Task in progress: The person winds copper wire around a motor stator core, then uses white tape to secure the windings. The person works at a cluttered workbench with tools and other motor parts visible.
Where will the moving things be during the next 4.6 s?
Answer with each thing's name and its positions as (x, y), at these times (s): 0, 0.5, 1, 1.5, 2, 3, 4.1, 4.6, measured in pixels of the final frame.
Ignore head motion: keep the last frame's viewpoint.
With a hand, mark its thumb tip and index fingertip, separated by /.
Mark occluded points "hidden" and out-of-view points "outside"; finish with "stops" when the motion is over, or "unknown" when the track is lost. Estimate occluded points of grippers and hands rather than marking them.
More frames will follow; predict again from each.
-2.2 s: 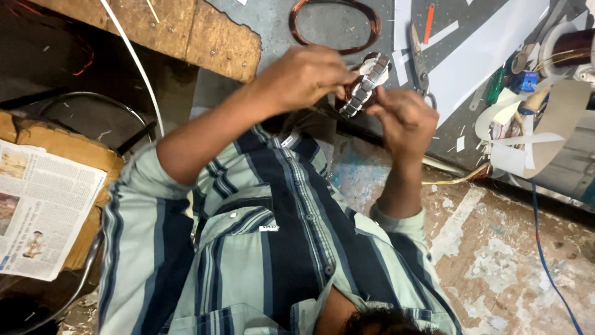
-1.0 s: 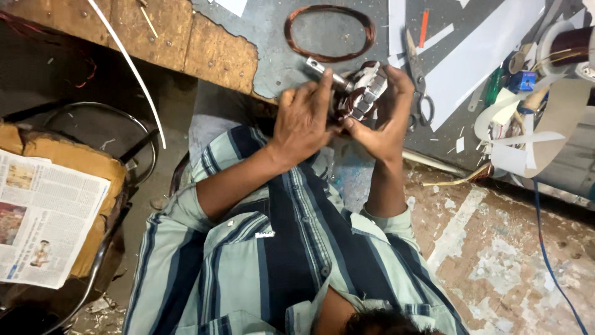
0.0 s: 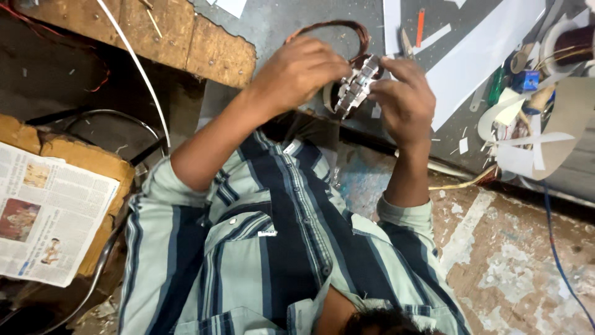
small motor stator core with shaft: (358, 86) (357, 92) (354, 98) (349, 94) (355, 81) (351, 83) (355, 74) (355, 74)
copper wire coil loop: (333, 35) (333, 35) (340, 40) (347, 45) (352, 48) (354, 10) (393, 50) (412, 37)
left hand: (332, 72)/(343, 71) (345, 81)/(351, 74) (350, 76)/(350, 68) (351, 65)/(351, 62) (334, 32)/(341, 27) (315, 12)/outside (305, 44)/outside (314, 18)/outside
right hand: (370, 91)/(378, 85) (371, 89)/(375, 90) (362, 92)/(375, 82) (357, 93)/(375, 74) (350, 116)/(382, 56) (334, 113)/(375, 69) (387, 16)/(376, 4) outside

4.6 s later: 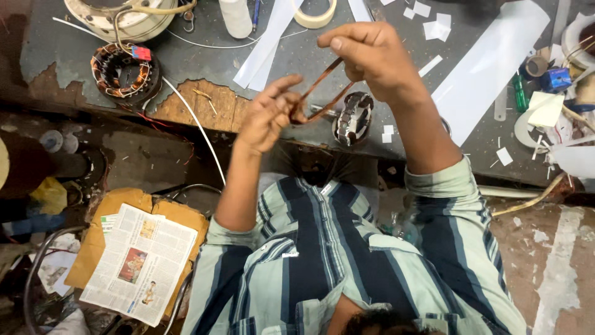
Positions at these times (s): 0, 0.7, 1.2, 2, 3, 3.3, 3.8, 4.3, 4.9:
small motor stator core with shaft: (353, 119) (353, 119) (353, 119) (353, 119) (353, 119) (341, 131) stops
copper wire coil loop: (324, 91) (319, 100) (342, 87) (342, 117) (336, 120) (336, 121) (345, 126) (338, 133) (333, 129)
left hand: (283, 96)/(293, 76) (307, 117)/(309, 118) (208, 175)/(210, 173) (311, 139)/(318, 130) (303, 137)/(310, 133) (313, 139)/(311, 135) (317, 113)/(322, 99) (315, 119)/(321, 105) (321, 116)/(324, 109)
right hand: (338, 44)/(326, 45) (337, 59)/(322, 53) (376, 40)/(371, 37) (403, 98)/(382, 95) (335, 148)/(333, 142) (337, 147)/(337, 141) (335, 149)/(338, 143) (341, 120)/(342, 112) (346, 133)/(346, 120)

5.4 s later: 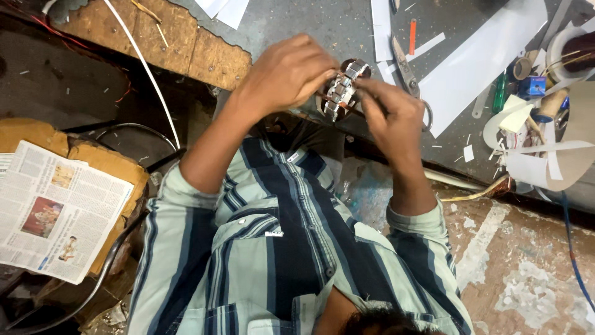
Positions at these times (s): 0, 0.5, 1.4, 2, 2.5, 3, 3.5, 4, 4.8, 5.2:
small motor stator core with shaft: (342, 90) (343, 92) (339, 92) (339, 92) (339, 92) (340, 96) (341, 96) (341, 96) (356, 88) (360, 88)
copper wire coil loop: (346, 94) (355, 102) (401, 125) (401, 125) (402, 130) (370, 111) (370, 116) (355, 105) (348, 133) (346, 128)
left hand: (331, 78)/(333, 62) (315, 91)/(340, 68) (388, 131)/(395, 89) (387, 130)/(394, 83) (393, 132)/(394, 83) (315, 96)/(329, 62) (317, 84)/(341, 65) (372, 144)/(384, 139) (332, 120)/(336, 118) (326, 112)/(339, 103)
right hand: (364, 92)/(364, 80) (359, 120)/(361, 90) (425, 127)/(422, 119) (441, 140)/(414, 140) (430, 147)/(416, 146) (428, 140)/(409, 144) (428, 153)/(406, 154) (363, 146)/(361, 121) (352, 110)/(357, 105) (352, 113)/(357, 109)

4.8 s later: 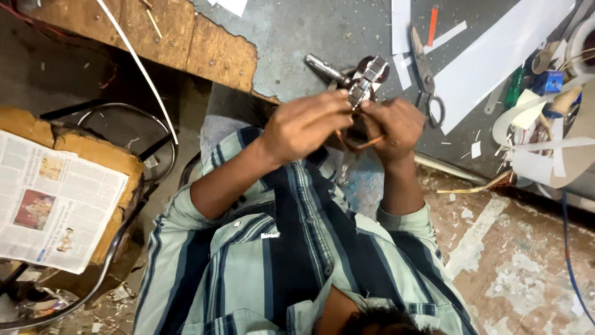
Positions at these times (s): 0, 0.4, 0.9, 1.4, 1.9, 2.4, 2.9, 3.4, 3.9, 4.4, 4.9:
copper wire coil loop: (356, 132) (354, 127) (364, 97) (379, 81) (383, 81) (380, 80) (374, 74) (365, 72) (367, 81) (368, 88) (366, 87)
left hand: (339, 119)/(344, 116) (333, 108)/(347, 99) (332, 82)/(340, 67) (354, 80)/(381, 58) (354, 82)/(390, 63) (354, 80)/(386, 68) (353, 69)/(361, 58) (351, 69)/(355, 61) (369, 97)/(393, 60) (355, 109)/(355, 35) (347, 94)/(347, 31)
right hand: (361, 107)/(367, 103) (361, 110)/(367, 106) (366, 110)/(372, 107) (380, 95)/(390, 74) (388, 89)/(395, 83) (393, 92)/(387, 76) (384, 85)/(388, 72) (377, 83)/(373, 73) (373, 98)/(366, 86) (379, 98)/(375, 86) (379, 102)/(375, 91)

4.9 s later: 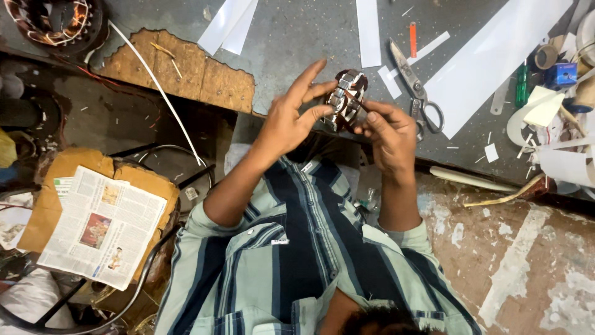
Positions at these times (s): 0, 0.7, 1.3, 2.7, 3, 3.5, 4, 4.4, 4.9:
small motor stator core with shaft: (345, 100) (352, 96) (352, 94) (351, 94) (351, 94) (357, 99) (356, 99) (349, 108) (349, 108)
copper wire coil loop: (356, 102) (371, 126) (376, 123) (367, 114) (359, 132) (345, 130) (345, 119) (340, 118) (340, 118)
left hand: (331, 110)/(321, 58) (364, 122)/(370, 110) (366, 120)/(371, 109) (359, 136)/(363, 127) (352, 142)/(354, 135) (332, 125)/(338, 117) (325, 117)/(331, 106) (321, 113)/(317, 79) (334, 176)/(337, 167)
right hand: (371, 115)/(366, 105) (377, 126)/(374, 128) (380, 123)/(381, 127) (365, 118)/(371, 104) (355, 125)/(357, 115) (360, 130)/(362, 122) (358, 130)/(362, 126) (386, 121)/(393, 108) (363, 165)/(367, 158)

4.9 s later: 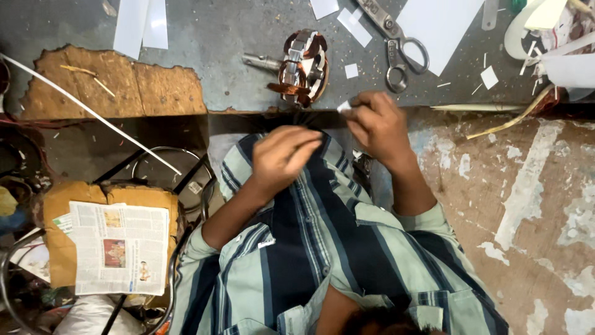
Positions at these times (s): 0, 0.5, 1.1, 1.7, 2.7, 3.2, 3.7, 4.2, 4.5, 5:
small motor stator core with shaft: (302, 68) (302, 68) (302, 68) (302, 68) (294, 56) (302, 58) (302, 56) (304, 64) (305, 72) (306, 69)
copper wire coil loop: (290, 90) (290, 90) (290, 90) (290, 90) (274, 78) (283, 74) (288, 83) (289, 87) (295, 72) (297, 70)
small white insulation paper square: (344, 108) (327, 120) (316, 120) (321, 106) hidden hidden hidden hidden hidden hidden
left hand: (311, 143)/(311, 133) (317, 123)/(321, 108) (311, 124)/(314, 106) (293, 103)/(291, 92) (283, 71)/(285, 60) (287, 73)/(290, 63) (291, 89)/(287, 75) (297, 77)/(282, 51) (300, 75)/(301, 51) (293, 70)/(299, 51)
right hand: (345, 120)/(347, 111) (337, 124)/(335, 106) (323, 127)/(325, 111) (330, 107)/(329, 101) (310, 79)/(317, 82) (313, 76)/(322, 75) (317, 82)/(332, 52) (324, 74)/(327, 68) (324, 72)/(327, 61) (327, 66)/(331, 57)

